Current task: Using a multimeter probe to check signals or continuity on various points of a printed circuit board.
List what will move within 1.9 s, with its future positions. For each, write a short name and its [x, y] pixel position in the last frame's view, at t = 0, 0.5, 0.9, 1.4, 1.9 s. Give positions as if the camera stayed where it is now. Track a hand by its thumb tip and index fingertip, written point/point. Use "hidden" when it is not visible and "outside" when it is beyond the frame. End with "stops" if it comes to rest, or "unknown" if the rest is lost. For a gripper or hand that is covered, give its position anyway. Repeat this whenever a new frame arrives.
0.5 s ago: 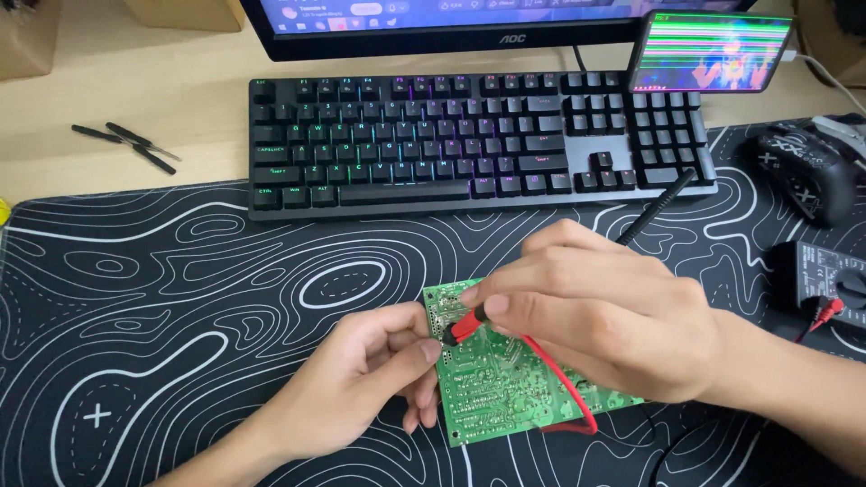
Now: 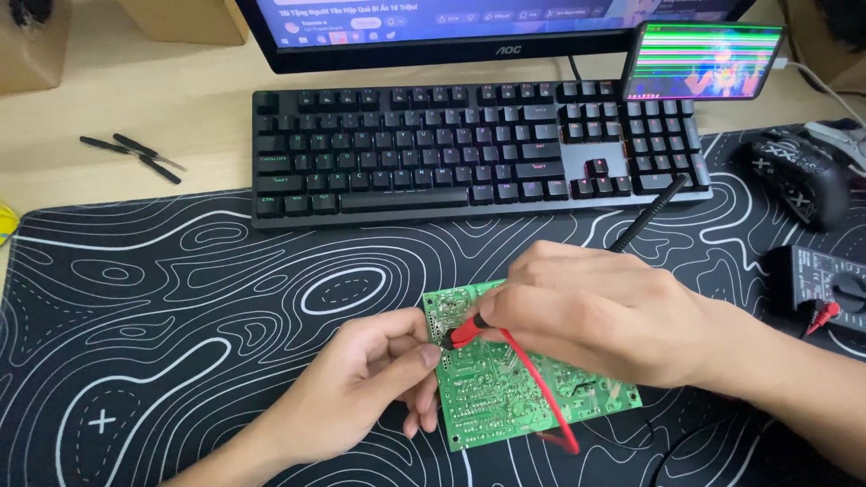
red multimeter probe: [465, 331] [473, 340] [480, 338] [494, 365] [493, 354]
left hand: [440, 350]/[423, 380] [440, 347]/[426, 379] [441, 349]/[428, 381] [443, 351]/[428, 381] [443, 368]/[439, 395]
right hand: [504, 331]/[490, 315] [483, 363]/[469, 344] [471, 351]/[472, 329] [473, 384]/[464, 364] [476, 378]/[466, 357]

